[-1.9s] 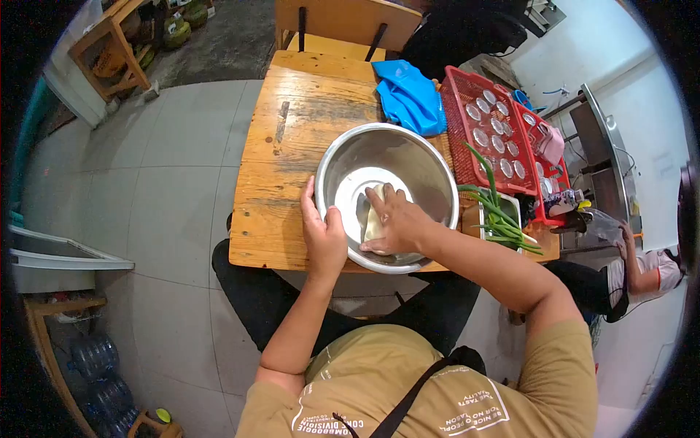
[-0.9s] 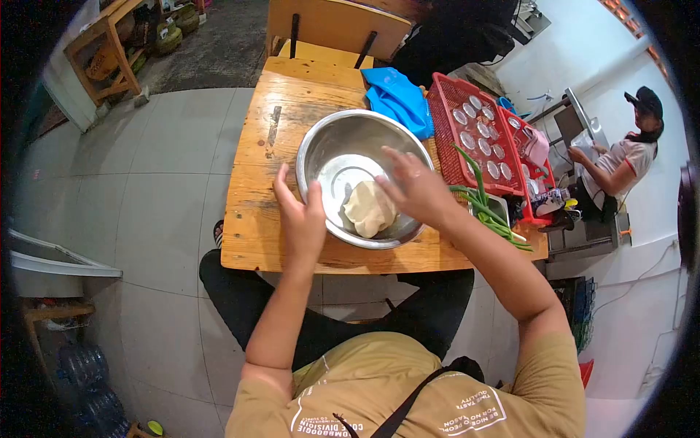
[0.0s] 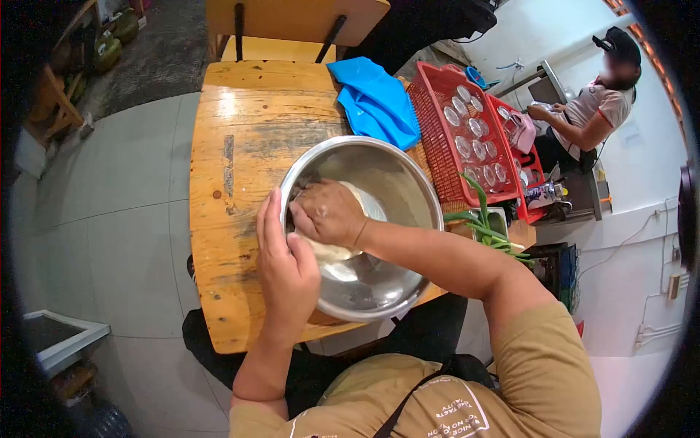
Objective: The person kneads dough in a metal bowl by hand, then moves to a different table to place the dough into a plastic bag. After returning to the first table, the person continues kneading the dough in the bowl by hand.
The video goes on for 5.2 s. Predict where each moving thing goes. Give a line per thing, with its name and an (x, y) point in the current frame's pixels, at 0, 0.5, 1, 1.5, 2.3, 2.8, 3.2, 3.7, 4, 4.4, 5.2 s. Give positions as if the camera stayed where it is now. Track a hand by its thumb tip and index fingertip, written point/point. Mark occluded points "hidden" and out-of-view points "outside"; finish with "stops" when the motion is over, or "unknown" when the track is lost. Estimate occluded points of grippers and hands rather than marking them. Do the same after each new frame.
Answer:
pale dough ball: (330, 228) (350, 263) (340, 282) (344, 242) (383, 292) (368, 299) (374, 293) (378, 296) (370, 295) (361, 302) (352, 300)
large steel mixing bowl: (361, 228) (363, 251) (361, 248) (372, 261) (374, 253) (366, 250) (365, 249) (368, 252) (374, 256) (366, 268) (361, 291)
left hand: (294, 230)/(277, 186) (289, 234)/(280, 185) (291, 232)/(288, 189) (295, 233)/(293, 189) (300, 265)/(296, 226) (290, 261)/(287, 225) (298, 261)/(291, 221) (294, 262)/(286, 226) (299, 268)/(291, 229) (290, 291)/(275, 253) (270, 302)/(260, 264)
right hand: (294, 209)/(307, 213) (366, 265)/(356, 243) (337, 293)/(329, 273) (338, 179)/(331, 202) (382, 291)/(386, 249) (366, 306)/(358, 269) (373, 297)/(363, 265) (373, 309)/(362, 280) (366, 308)/(372, 247) (365, 322)/(349, 275) (349, 290)/(358, 251)

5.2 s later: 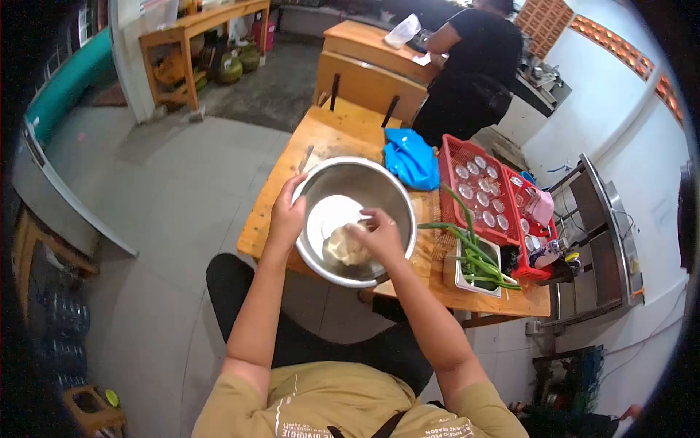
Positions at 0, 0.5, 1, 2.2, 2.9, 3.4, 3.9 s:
pale dough ball: (348, 244) (343, 248) (333, 250) (337, 249) (343, 231) (341, 222) (346, 216)
large steel mixing bowl: (353, 221) (355, 223) (355, 220) (355, 215) (349, 202) (357, 213) (360, 209)
left hand: (301, 195)/(306, 174) (307, 195)/(311, 177) (307, 197)/(313, 179) (316, 198)/(320, 180) stops
right hand: (347, 226)/(363, 213) (343, 224)/(356, 214) (328, 254)/(334, 232) (332, 253)/(329, 237) (341, 201)/(349, 202) (334, 212)/(347, 188) (338, 214)/(347, 196)

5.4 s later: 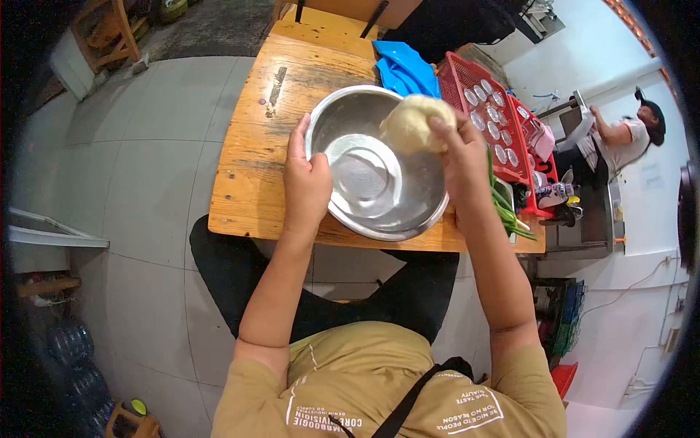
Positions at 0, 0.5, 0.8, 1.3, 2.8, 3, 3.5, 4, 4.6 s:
pale dough ball: (418, 125) (368, 180) (346, 187) (342, 162) (358, 191) (353, 191) (349, 195) stops
left hand: (317, 151)/(310, 115) (315, 148)/(311, 114) (316, 151)/(310, 116) (313, 147)/(308, 109) (310, 148)/(302, 113) (311, 148)/(303, 113) (354, 89)/(330, 71) (384, 80)/(348, 89) (386, 80)/(350, 86)
right hand: (434, 115)/(438, 108) (372, 149)/(387, 118) (336, 204)/(328, 165) (320, 139)/(334, 134) (350, 152)/(356, 140) (347, 160)/(363, 122) (340, 209)/(335, 170) (348, 207)/(346, 171) (353, 212)/(339, 190)

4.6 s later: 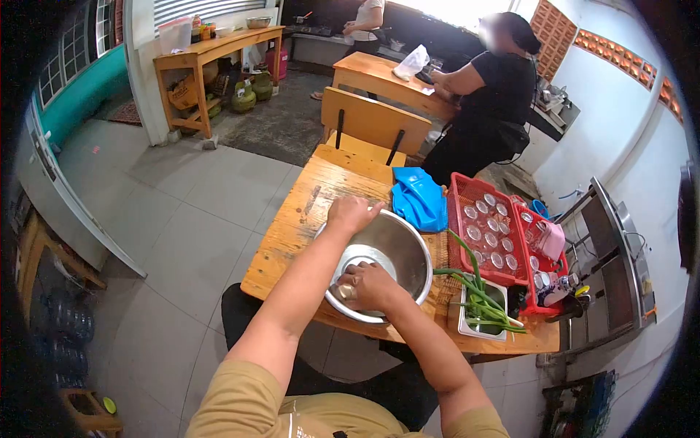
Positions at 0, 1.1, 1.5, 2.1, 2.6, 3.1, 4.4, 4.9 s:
pale dough ball: (349, 289) (357, 278) (375, 279) (355, 292) (348, 289) (362, 290) (373, 248) (361, 279)
left hand: (383, 202)/(361, 206) (334, 163)/(324, 160) (377, 207)/(358, 204) (376, 205)/(356, 206) (377, 206)/(357, 207) (377, 207)/(358, 205) (373, 209)/(353, 211) (371, 210)/(354, 212)
right hand: (349, 299)/(341, 282) (354, 289)/(357, 263) (363, 269)/(368, 256) (344, 273)/(364, 252) (337, 293)/(359, 275) (354, 271)/(373, 263) (367, 239)/(378, 227) (364, 256)/(375, 254)

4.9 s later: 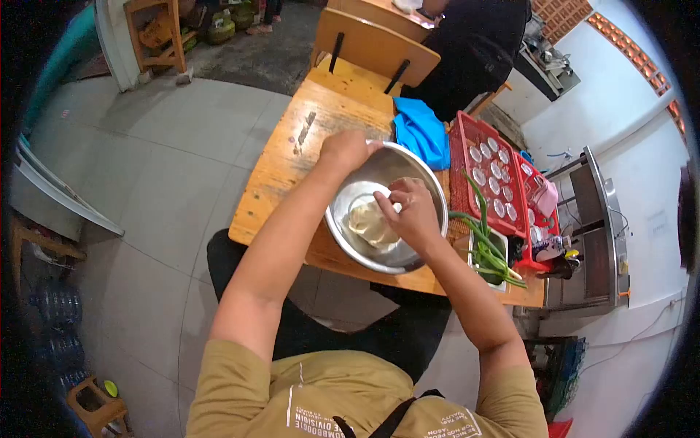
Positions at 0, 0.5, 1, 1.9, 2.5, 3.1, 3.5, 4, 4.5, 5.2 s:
pale dough ball: (372, 221) (351, 226) (357, 208) (368, 214) (363, 225) (367, 225) (372, 225) (355, 227) (365, 221) (381, 224)
large steel mixing bowl: (385, 207) (385, 208) (386, 209) (388, 218) (388, 219) (390, 218) (396, 213) (393, 220) (395, 218) (399, 216)
left hand: (381, 141)/(359, 143) (369, 140)/(371, 138) (365, 148)/(370, 139) (372, 157)/(373, 151) (366, 158)/(369, 148) (365, 159)/(365, 144) (367, 158)/(366, 145) stops
right hand: (377, 195)/(387, 192) (342, 231)/(343, 214) (336, 185)/(339, 182) (345, 214)/(350, 205) (348, 200)/(352, 204) (380, 221)/(381, 215) (381, 195)/(388, 188) (356, 203)/(360, 203) (362, 179)/(367, 182) (396, 248)/(391, 225)

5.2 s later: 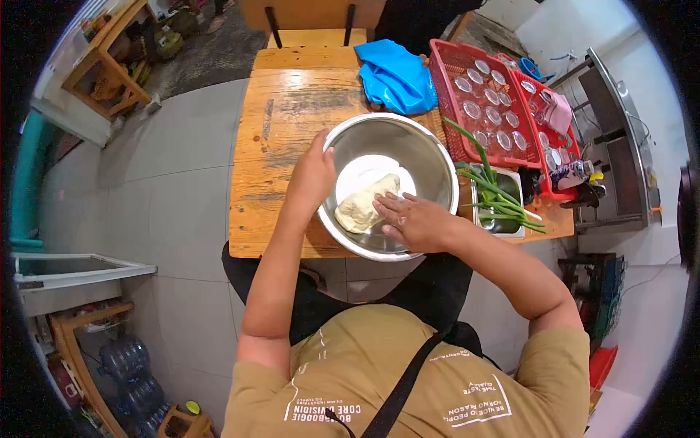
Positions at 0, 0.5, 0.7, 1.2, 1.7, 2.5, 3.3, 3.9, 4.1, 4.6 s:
pale dough ball: (365, 204) (362, 197) (359, 200) (356, 204) (360, 209) (380, 194) (361, 193) (380, 163) (415, 123) (352, 178)
large steel mixing bowl: (385, 186) (384, 178) (384, 178) (384, 177) (383, 176) (386, 177) (371, 169) stops
left hand: (331, 145)/(326, 130) (323, 144)/(316, 130) (327, 148)/(317, 134) (321, 147)/(317, 132) (319, 151)/(315, 136) (318, 157)/(310, 140) (311, 161)/(296, 145) (312, 137)/(308, 122) stops
right hand: (386, 227)/(378, 200) (367, 165)/(360, 157) (358, 168)/(364, 159) (346, 195)/(362, 172) (363, 201)/(379, 167) (381, 182)/(391, 156) (356, 196)/(351, 160) (376, 151)/(385, 136) (447, 105)/(423, 92) (358, 170)/(350, 138)

